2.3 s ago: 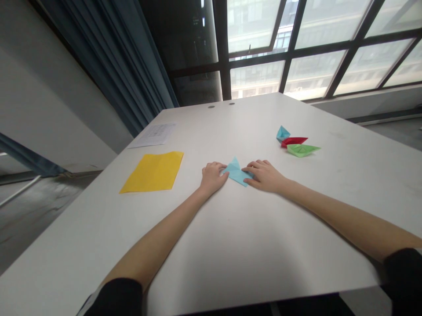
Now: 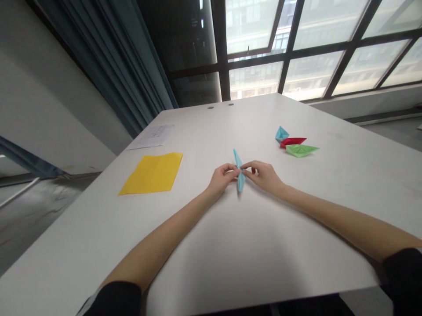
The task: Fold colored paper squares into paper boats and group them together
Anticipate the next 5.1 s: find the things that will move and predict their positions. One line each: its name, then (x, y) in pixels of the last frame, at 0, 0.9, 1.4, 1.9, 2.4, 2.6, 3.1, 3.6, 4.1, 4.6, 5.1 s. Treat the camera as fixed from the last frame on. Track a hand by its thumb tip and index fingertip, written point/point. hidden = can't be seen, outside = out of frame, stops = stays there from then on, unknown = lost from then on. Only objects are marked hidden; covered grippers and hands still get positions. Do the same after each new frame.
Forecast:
light blue origami paper: (239, 172) (239, 173) (239, 171) (239, 170) (245, 175) (244, 174) (245, 174) (242, 179) stops
left hand: (241, 172)/(237, 173) (240, 172)/(234, 163) (241, 172)/(235, 162) (239, 172)/(238, 164) (237, 177)/(237, 162) (238, 173)/(235, 163) (233, 176)/(239, 166) (231, 176)/(240, 171) (236, 182)/(240, 177) (238, 183)/(243, 176) (239, 185)/(241, 177)
right hand: (244, 172)/(241, 170) (244, 181)/(236, 168) (247, 176)/(238, 164) (245, 175)/(235, 164) (253, 170)/(242, 165) (251, 170)/(244, 163) (252, 169)/(244, 163) (251, 175)/(242, 170) (249, 184)/(242, 179) (248, 182)/(243, 178) (249, 179)/(244, 177)

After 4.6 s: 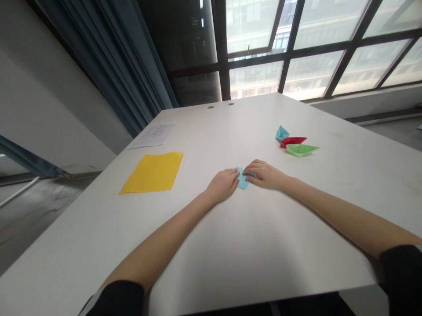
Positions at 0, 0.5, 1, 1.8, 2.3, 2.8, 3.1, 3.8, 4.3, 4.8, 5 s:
left hand: (238, 181)/(243, 174) (239, 184)/(241, 176) (231, 176)/(237, 169) (233, 180)/(240, 179) (228, 181)/(233, 180) (229, 179)/(236, 175) (229, 171)/(232, 169) (231, 173)/(233, 171) (232, 176)/(235, 174) (233, 176)/(238, 176) (232, 178)/(238, 178)
right hand: (248, 181)/(243, 177) (249, 178)/(244, 176) (251, 173)/(243, 165) (248, 175)/(244, 173) (253, 174)/(244, 173) (252, 173)/(243, 172) (250, 170)/(245, 170) (252, 169)/(251, 168) (252, 173)/(250, 171) (253, 174)/(249, 174) (254, 177)/(249, 176)

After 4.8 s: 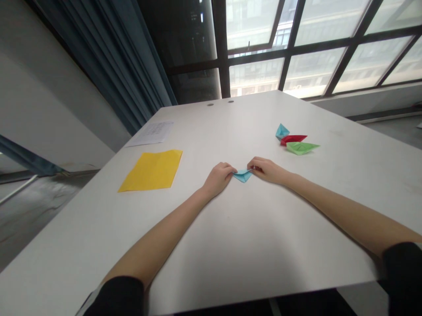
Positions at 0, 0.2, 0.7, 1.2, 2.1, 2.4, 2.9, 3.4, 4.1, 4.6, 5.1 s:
light blue origami paper: (243, 176) (243, 175) (243, 175) (243, 173) (241, 173) (241, 173) (240, 163) (237, 163) (242, 165) (241, 163) (239, 161)
left hand: (232, 174)/(237, 174) (231, 175)/(237, 175) (242, 182)/(242, 179) (241, 181)/(243, 178) (240, 182)/(242, 179) (240, 182)/(243, 177) (236, 171)/(238, 168) (239, 163)/(235, 167) (237, 166)/(236, 161) (240, 165)/(237, 162) (240, 169)/(232, 160)
right hand: (253, 171)/(248, 171) (254, 175)/(248, 174) (251, 175)/(248, 175) (251, 174)/(248, 175) (247, 174)/(247, 175) (247, 174)/(243, 170) (246, 166)/(242, 161) (240, 171)/(237, 163) (247, 166)/(241, 158) (249, 163)/(242, 159) (243, 166)/(244, 156)

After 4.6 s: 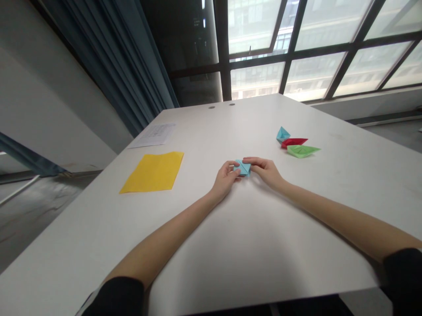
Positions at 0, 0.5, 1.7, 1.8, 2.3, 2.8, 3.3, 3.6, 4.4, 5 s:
light blue origami paper: (243, 168) (241, 165) (241, 175) (241, 176) (243, 179) (245, 172) (246, 161) (242, 163) (241, 171) (246, 174)
left hand: (241, 169)/(239, 166) (241, 173)/(233, 164) (240, 169)/(240, 167) (240, 169)/(240, 169) (241, 172)/(242, 171) (232, 165)/(231, 165) (240, 169)/(236, 161) (241, 170)/(234, 161) (245, 174)/(240, 168) (247, 175)/(244, 174)
right hand: (251, 167)/(244, 163) (245, 170)/(245, 160) (244, 170)/(242, 169) (244, 171)/(242, 170) (248, 173)/(244, 172) (249, 170)/(248, 170) (250, 160)/(251, 159) (247, 164)/(247, 163) stops

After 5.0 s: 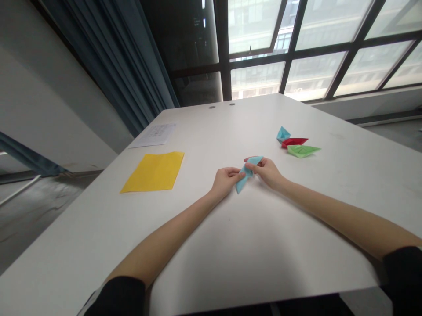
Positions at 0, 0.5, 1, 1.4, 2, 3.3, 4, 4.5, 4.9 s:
left hand: (247, 175)/(245, 174) (247, 174)/(245, 174) (246, 172)/(244, 177) (246, 172)/(243, 177) (240, 167)/(239, 168) (236, 176)/(240, 174) (243, 182)/(242, 175) (243, 184)/(242, 175) (244, 184)/(241, 171)
right hand: (247, 164)/(246, 163) (248, 163)/(249, 166) (248, 163)/(247, 166) (247, 163)/(246, 165) (246, 173)/(246, 172) (247, 175)/(247, 176) (248, 183)/(244, 174) (248, 179)/(243, 174) (249, 175)/(247, 177)

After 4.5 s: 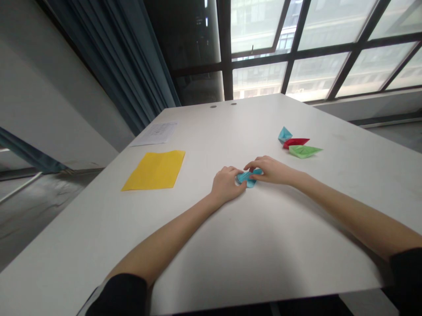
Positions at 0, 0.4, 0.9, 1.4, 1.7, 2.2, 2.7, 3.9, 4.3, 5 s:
light blue origami paper: (248, 177) (248, 176) (287, 142) (329, 143) (326, 145) stops
yellow paper square: (156, 170) (156, 170) (156, 170) (156, 170) (156, 170) (156, 170) (156, 170) (185, 169) (222, 174) (245, 173)
right hand: (251, 177)/(245, 172) (252, 174)/(250, 175) (289, 140)/(291, 142) (326, 140)/(329, 139) (322, 142)/(327, 143) (274, 155)/(269, 143) (256, 189)/(246, 167) (256, 189)/(246, 168) (260, 176)/(250, 165) (265, 174)/(257, 162)

